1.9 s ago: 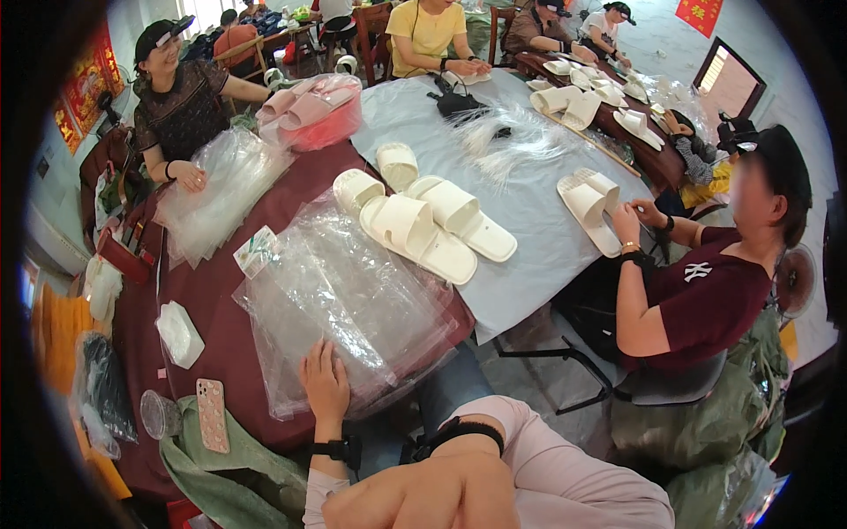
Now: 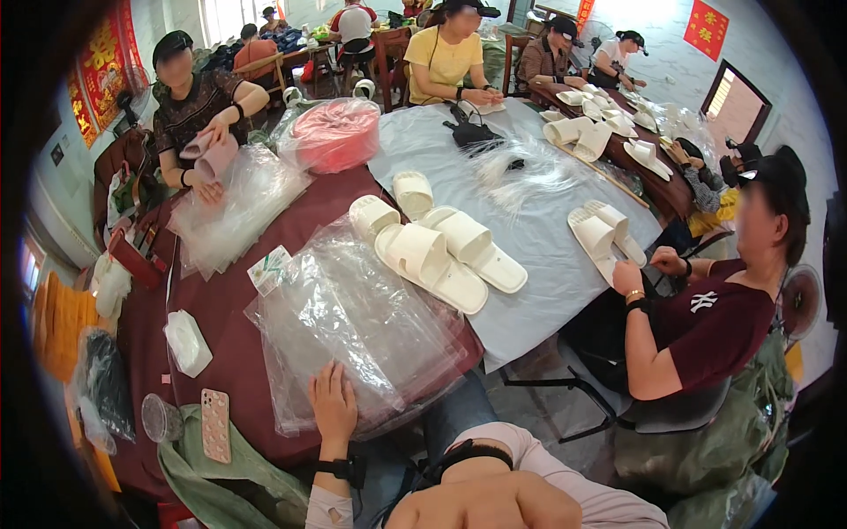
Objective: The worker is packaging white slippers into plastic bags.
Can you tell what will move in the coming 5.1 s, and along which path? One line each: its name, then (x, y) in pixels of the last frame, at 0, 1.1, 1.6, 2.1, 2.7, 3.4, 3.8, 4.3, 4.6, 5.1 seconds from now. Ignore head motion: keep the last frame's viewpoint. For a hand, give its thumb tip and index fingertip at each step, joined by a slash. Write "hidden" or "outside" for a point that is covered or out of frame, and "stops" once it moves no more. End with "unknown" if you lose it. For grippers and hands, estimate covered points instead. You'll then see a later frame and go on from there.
pair of white slippers: (450, 258) (450, 258) (450, 258) (450, 258) (450, 258) (404, 277) (426, 295) (457, 294) (418, 337) hidden
left hand: (349, 384)/(341, 367) (348, 380)/(340, 362) (349, 381)/(341, 363) (365, 382)/(351, 364) (371, 375)/(358, 354) (368, 378)/(355, 360) (366, 380)/(353, 362) (375, 381)/(357, 358) (379, 363)/(373, 335) (407, 359)/(399, 329)
right hand: outside outside outside (353, 362)/(339, 334) (453, 297)/(454, 265) (464, 299)/(463, 267) (488, 319)/(493, 294) (470, 275)/(465, 265) (480, 271)/(472, 256) (448, 377)/(434, 356)

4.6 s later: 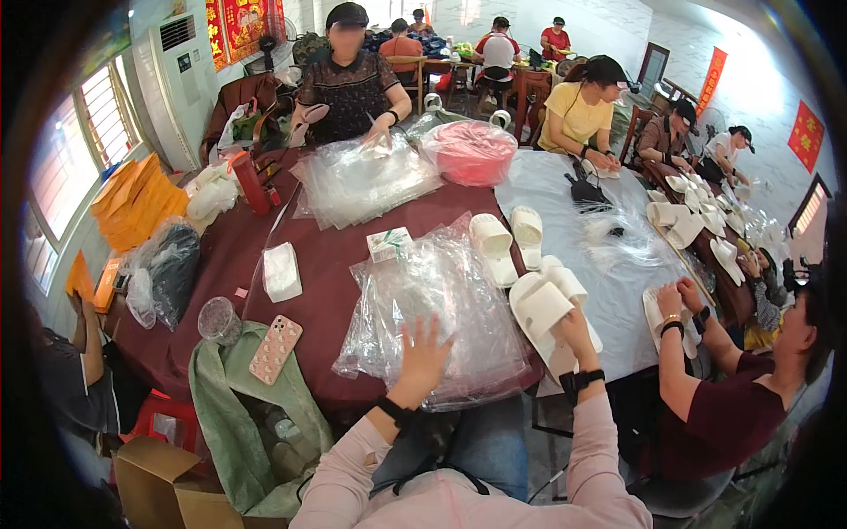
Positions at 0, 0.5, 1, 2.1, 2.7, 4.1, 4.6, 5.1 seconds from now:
pair of white slippers: (553, 313) (491, 376) (463, 342) (464, 352) (494, 349) (518, 340) (517, 334) (509, 322)
clear plastic bag: (434, 315) (434, 315) (434, 315) (436, 328) (441, 321) (434, 302) (456, 287) (459, 286)
left hand: (448, 362)/(454, 337) (471, 368)/(476, 340) (428, 414)/(423, 381) (409, 426)/(424, 409) (427, 386)/(439, 377) (476, 343)/(473, 309) (481, 335)/(477, 301) (482, 341)/(490, 305)
right hand: (561, 316)/(558, 302) (510, 388)/(505, 367) (449, 363)/(453, 345) (462, 401)/(466, 377) (519, 371)/(507, 355) (526, 341)/(519, 334) (522, 345)/(516, 333) (505, 348)/(504, 332)

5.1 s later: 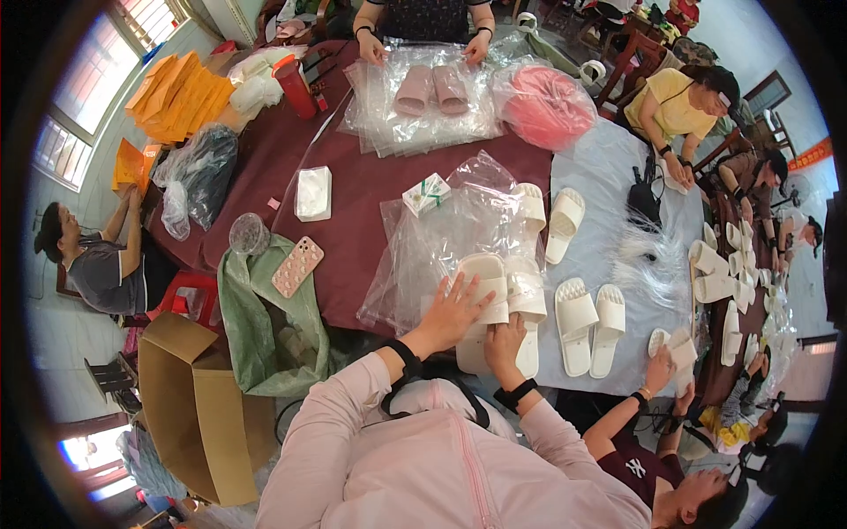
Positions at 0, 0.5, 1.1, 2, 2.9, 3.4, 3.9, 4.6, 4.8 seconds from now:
pair of white slippers: (502, 311) (484, 271) (477, 282) (495, 282) (322, 365) (252, 355) hidden hidden hidden
clear plastic bag: (476, 249) (467, 259) (474, 275) (499, 265) (340, 373) (254, 357) hidden hidden hidden
left hand: (472, 316)/(491, 291) (481, 335)/(506, 317) (431, 236)/(419, 204) (454, 330)/(483, 306) (294, 378)/(303, 382) (203, 349)/(205, 344) (315, 263)/(323, 256) (345, 280)/(354, 279) (347, 289)/(355, 289)
right hand: (491, 324)/(498, 309) (470, 292)/(477, 275) (510, 312)/(502, 303) (548, 288)/(543, 272) (414, 330)/(384, 335) (286, 350)/(280, 373) (397, 280)/(391, 282) (446, 293)/(440, 292) (444, 295)/(446, 290)

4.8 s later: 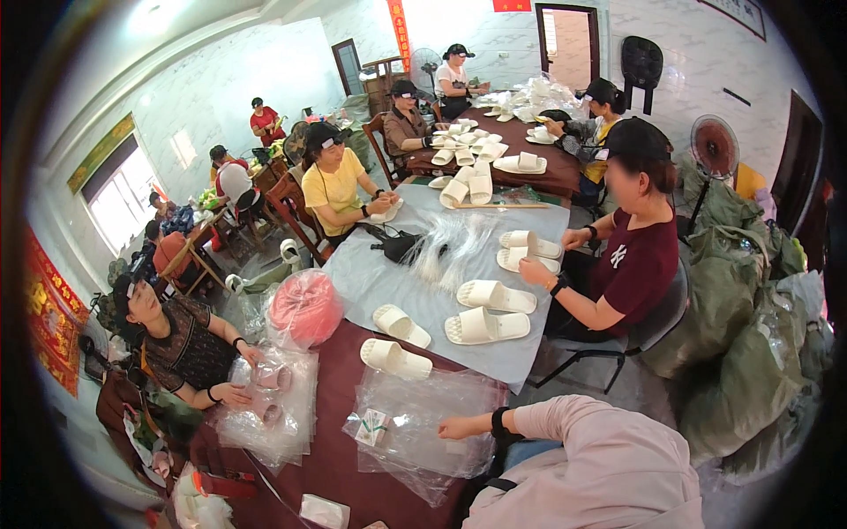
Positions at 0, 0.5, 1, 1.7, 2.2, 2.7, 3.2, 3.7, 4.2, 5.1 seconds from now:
pair of white slippers: (491, 312) (491, 312) (485, 318) (490, 350) (501, 396) (465, 409) (455, 398) (460, 388) (441, 395) (443, 404)
clear plastic bag: (427, 423) (427, 423) (427, 427) (417, 420) (419, 415) (404, 414) (399, 414) (406, 413) stops
left hand: (414, 511)/(415, 505) (451, 465)/(443, 452) (478, 462)/(461, 445) (459, 439)/(455, 423) (440, 415)/(433, 403) (451, 420)/(441, 402) (450, 414)/(436, 396) (442, 407)/(425, 391) (454, 403)/(443, 382) (401, 426)/(382, 417)
right hand: (438, 438)/(436, 435) (471, 418)/(464, 414) (478, 312)/(489, 308) (493, 326)/(491, 337) (500, 379)/(501, 383) (473, 378)/(459, 395) (447, 384)/(441, 401) (455, 385)/(457, 398) (441, 379)/(437, 395) (439, 397)/(437, 402)

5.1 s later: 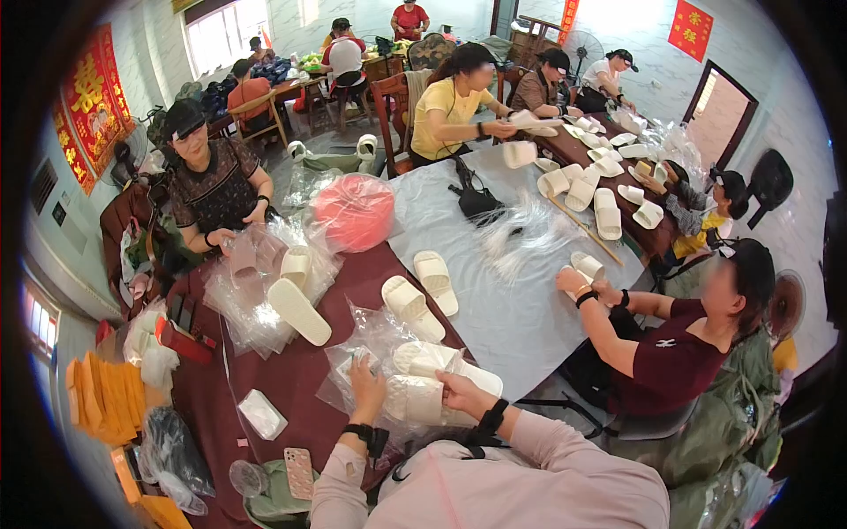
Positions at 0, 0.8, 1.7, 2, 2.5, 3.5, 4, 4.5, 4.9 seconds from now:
pair of white slippers: (438, 384) (483, 363) (420, 368) (428, 356) (421, 341) (418, 332) (424, 323) (426, 355) (420, 355)
clear plastic bag: (401, 364) (446, 348) (407, 355) (413, 345) (410, 317) (419, 312) (426, 308) (423, 338) (411, 345)
left hand: (384, 375)/(371, 357) (389, 395)/(380, 367) (379, 362)/(375, 367) (399, 377)/(395, 382) (406, 382)/(399, 377) (391, 391)/(392, 379) (396, 368)/(400, 358) (408, 372)/(410, 368) (393, 369)/(395, 370)
right hand: (436, 370)/(430, 372) (492, 357)/(483, 356) (442, 356)/(432, 352) (449, 348)/(443, 343) (450, 339)/(436, 332) (424, 373)/(428, 372) (456, 342)/(439, 335) (468, 375)/(480, 351) (453, 358)/(458, 354)

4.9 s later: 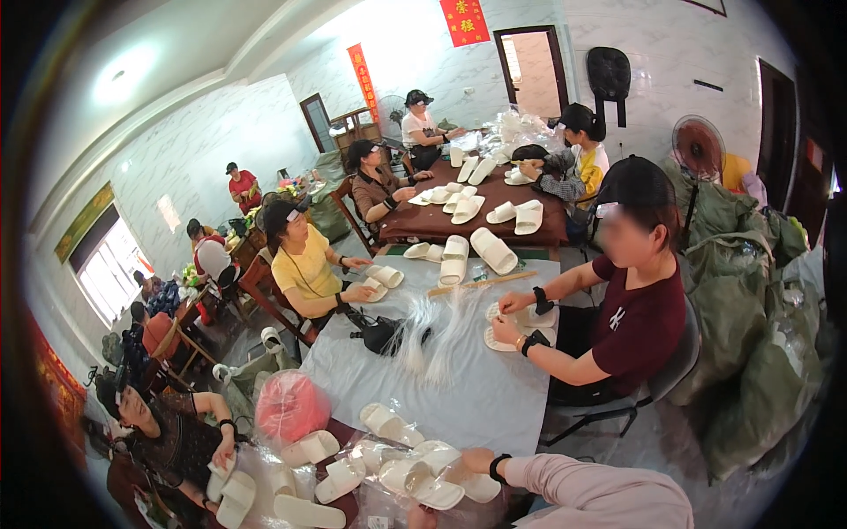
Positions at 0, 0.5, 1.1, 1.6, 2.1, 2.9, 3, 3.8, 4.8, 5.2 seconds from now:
pair of white slippers: (434, 476) (397, 457) (388, 477) (389, 485) (407, 486) outside outside outside hidden hidden
clear plastic bag: (421, 473) (395, 457) (391, 481) (396, 488) (416, 494) outside outside outside hidden hidden
left hand: (422, 499)/(425, 498) (352, 477)/(373, 483) (340, 485)/(358, 488) (334, 494)/(354, 499) (353, 493)/(382, 500) unknown
right hand: (461, 463)/(464, 456) (439, 411)/(447, 422) (467, 296)/(483, 255) (469, 278)/(482, 239) (433, 447)/(393, 409) outside outside outside (467, 499)/(461, 490) (473, 453)/(468, 442)

